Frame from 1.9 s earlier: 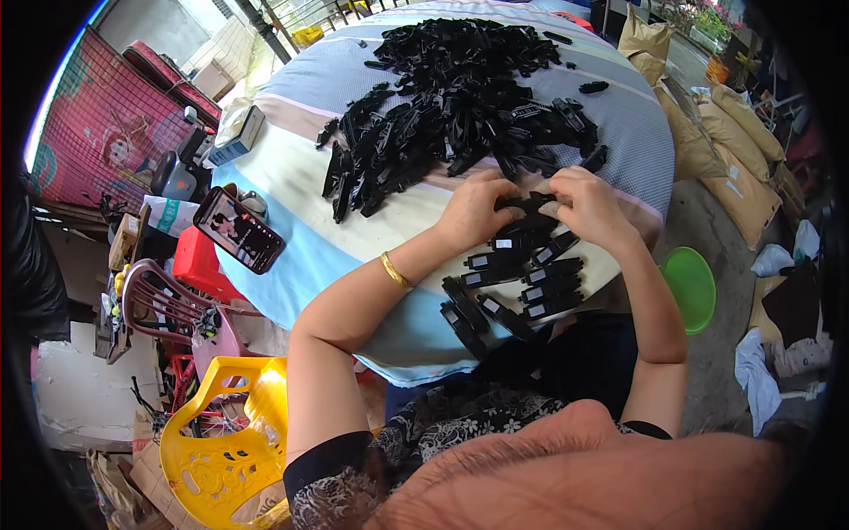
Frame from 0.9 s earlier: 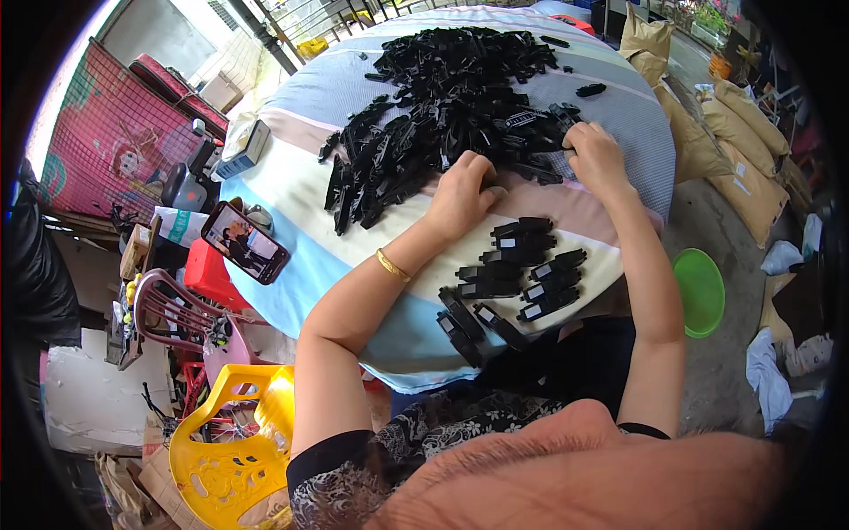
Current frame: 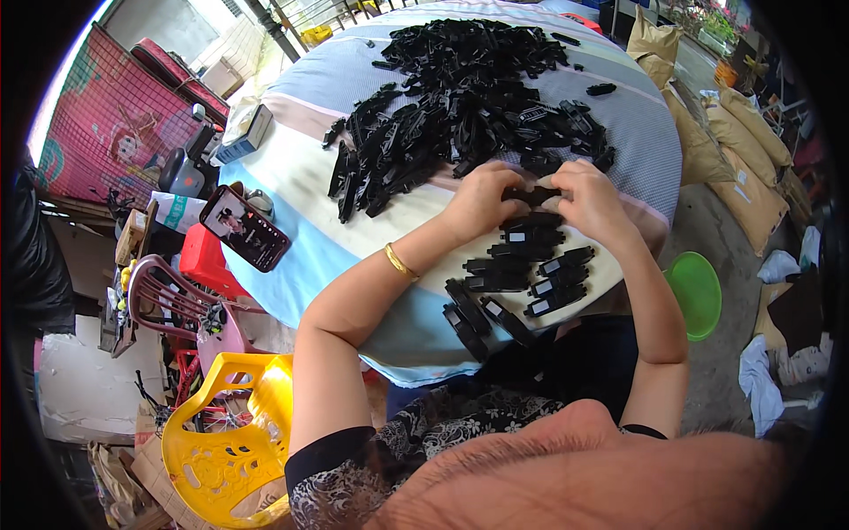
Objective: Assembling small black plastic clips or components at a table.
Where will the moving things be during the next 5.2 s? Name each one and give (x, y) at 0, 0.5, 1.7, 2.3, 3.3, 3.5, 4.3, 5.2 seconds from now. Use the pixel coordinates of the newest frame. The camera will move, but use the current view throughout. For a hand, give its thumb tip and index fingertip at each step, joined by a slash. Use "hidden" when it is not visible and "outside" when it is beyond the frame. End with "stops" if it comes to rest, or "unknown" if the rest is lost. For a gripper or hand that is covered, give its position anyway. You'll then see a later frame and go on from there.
black plastic clip: (528, 196) (529, 199) (539, 214) (539, 214) hidden hidden hidden hidden
black plastic clip: hidden hidden (551, 192) (548, 190) (528, 219) stops
left hand: (517, 208)/(518, 191) (518, 209)/(513, 197) (525, 200)/(529, 183) (523, 196)/(526, 184) (536, 151)/(536, 145) (527, 166)/(530, 152) (524, 201)/(526, 186) (522, 213)/(525, 197)
right hand: (559, 198)/(547, 183) (553, 201)/(542, 193) (579, 196)/(567, 185) (565, 197)/(561, 190) (537, 174)/(540, 165) (565, 187)/(570, 188) (586, 190)/(575, 181) (621, 161)/(610, 143)

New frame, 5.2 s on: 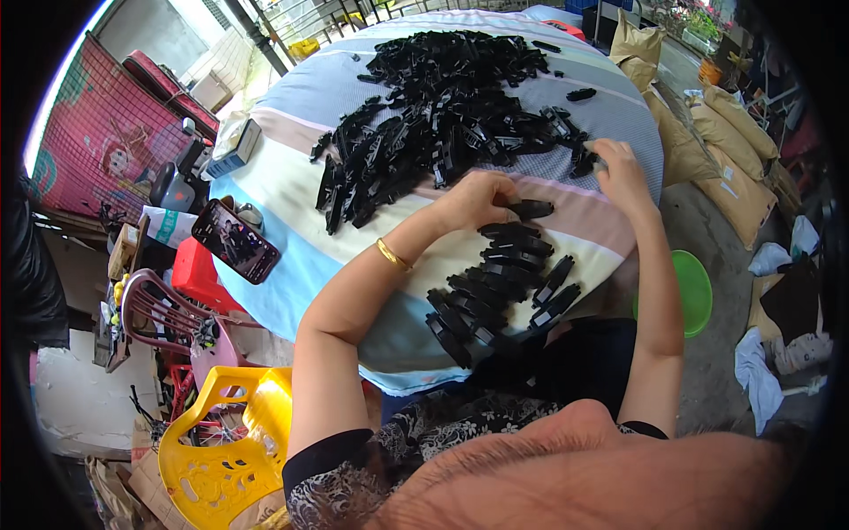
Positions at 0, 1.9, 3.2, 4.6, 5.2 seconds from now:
black plastic clip: hidden (521, 202) (479, 243) stops
left hand: (505, 220)/(508, 205) (504, 211)/(507, 194) (424, 178)/(440, 160) (420, 189)/(412, 158) (442, 230)/(440, 218)
right hand: (602, 165)/(591, 148) (541, 198)/(539, 195) (455, 170)/(453, 147) (488, 199)/(471, 192) (476, 211)/(463, 205)

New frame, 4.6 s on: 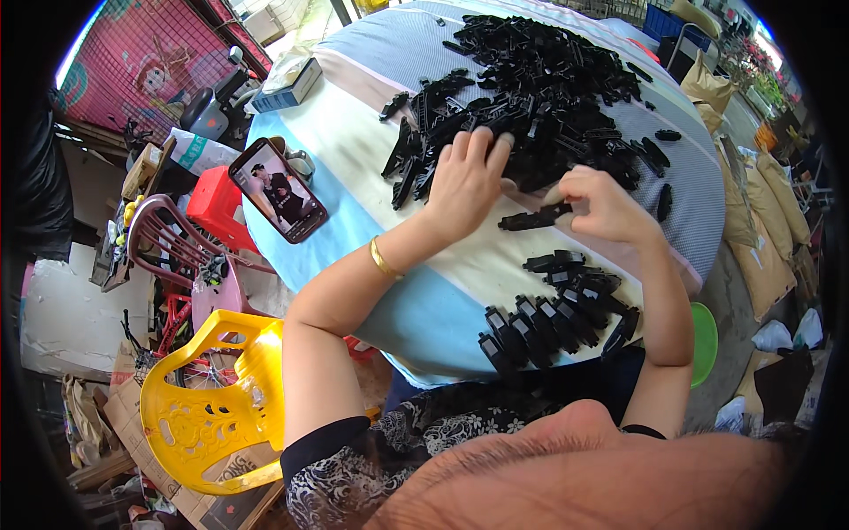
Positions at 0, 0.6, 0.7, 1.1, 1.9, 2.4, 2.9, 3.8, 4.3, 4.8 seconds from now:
black plastic clip: (528, 220) (533, 218) (541, 237) (538, 259) (538, 259) (538, 259) (538, 259) (538, 259) hidden hidden
black plastic clip: hidden hidden hidden hidden (530, 213) (535, 237) (521, 269) stops
black plastic clip: hidden hidden hidden hidden hidden hidden hidden (504, 213) (520, 212) (533, 235)
left hand: (505, 185)/(507, 151) (515, 234)/(515, 221) (516, 243)/(516, 231) (509, 196)/(516, 166) (507, 223)/(510, 208) (517, 241)/(518, 228) (472, 194)/(477, 183) (503, 227)/(502, 200) (490, 214)/(497, 202) (506, 241)/(501, 226)
right hand: (572, 217)/(556, 204) (555, 224)/(542, 215) (553, 217)/(543, 206) (571, 164)/(562, 155) (571, 209)/(559, 202) (547, 235)/(545, 225) (526, 174)/(515, 158) (554, 228)/(541, 213) (546, 219)/(538, 206) (531, 216)/(532, 208)

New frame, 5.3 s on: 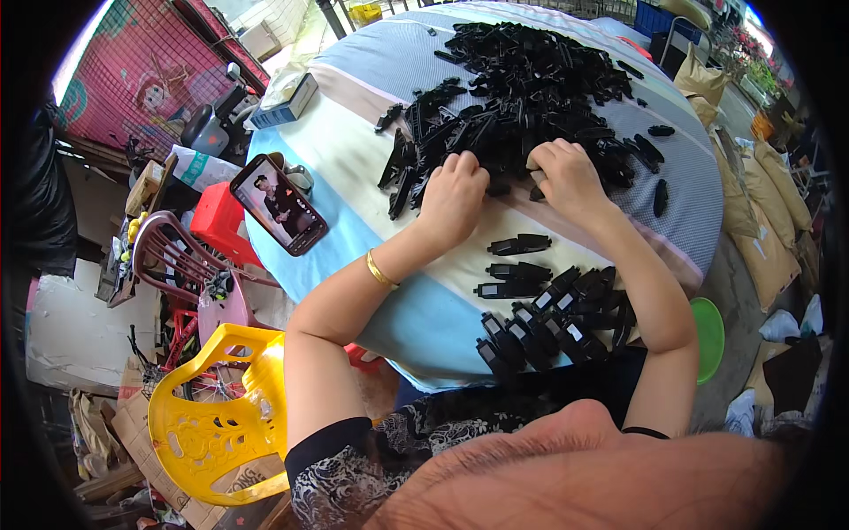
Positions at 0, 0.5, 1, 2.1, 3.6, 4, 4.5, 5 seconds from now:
black plastic clip: hidden (505, 213) (505, 214) (510, 269) stops
black plastic clip: hidden hidden hidden (500, 203) (514, 219) (528, 252) stops
black plastic clip: hidden hidden hidden hidden hidden hidden (536, 194) (515, 225)
left hand: (476, 198)/(479, 189) (487, 229)/(482, 212) (493, 227)/(485, 214) (484, 190)/(488, 180) (498, 231)/(496, 217) (512, 247)/(506, 236) (523, 203)/(527, 183) (492, 225)/(504, 210)
right hand: (541, 178)/(531, 160) (536, 213)/(523, 198) (528, 215)/(516, 209) (534, 199)/(520, 182) (529, 222)/(523, 209) (582, 149)/(572, 132) (568, 157)/(581, 163) (574, 159)/(563, 126)

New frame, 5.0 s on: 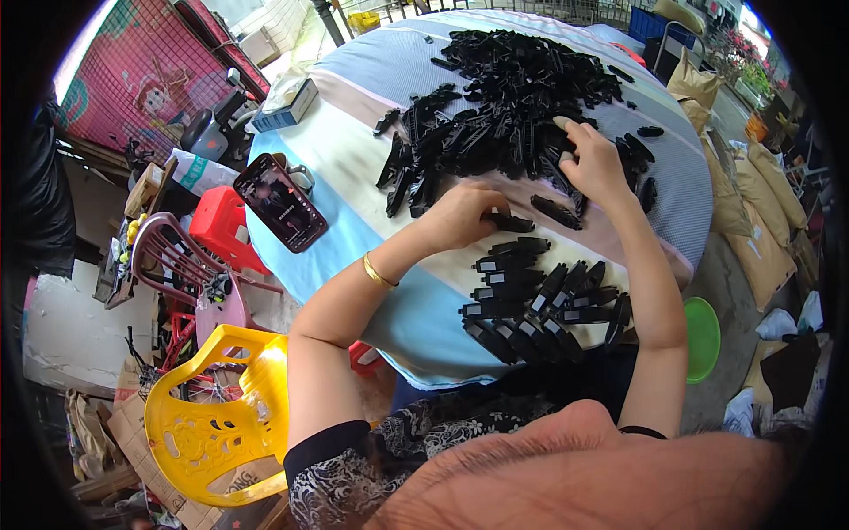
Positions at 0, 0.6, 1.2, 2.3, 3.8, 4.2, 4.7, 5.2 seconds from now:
black plastic clip: (509, 223) (507, 215) (526, 245) (523, 246) hidden hidden hidden hidden
black plastic clip: (556, 212) (556, 210) (555, 208) (526, 224) (541, 251) hidden hidden hidden
black plastic clip: hidden hidden hidden hidden (519, 218) (533, 241) (529, 247) (529, 247)
left hand: (488, 223)/(499, 209) (481, 222)/(480, 212) (493, 251)/(494, 241) (497, 236)/(506, 229) (488, 219)/(487, 211) (506, 247)/(501, 235) (555, 186)/(558, 180) (494, 214)/(499, 202)
right hand: (566, 159)/(555, 129) (546, 217)/(529, 208) (560, 217)/(562, 200) (551, 197)/(543, 189) (543, 222)/(533, 209) (557, 186)/(548, 179) (589, 153)/(589, 139) (540, 140)/(534, 128)

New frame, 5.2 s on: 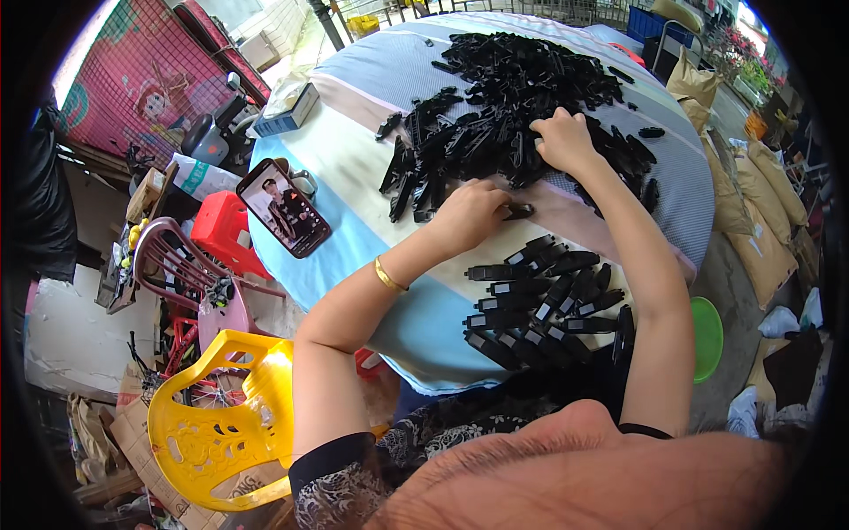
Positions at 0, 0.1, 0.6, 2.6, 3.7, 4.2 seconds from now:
black plastic clip: (517, 211) (516, 211) (519, 214) (528, 237) stops
right hand: (541, 142)/(534, 131) (541, 139)/(532, 130) (538, 213)/(530, 203) (609, 165)/(614, 157) (527, 211)/(516, 194) (536, 215)/(534, 207)

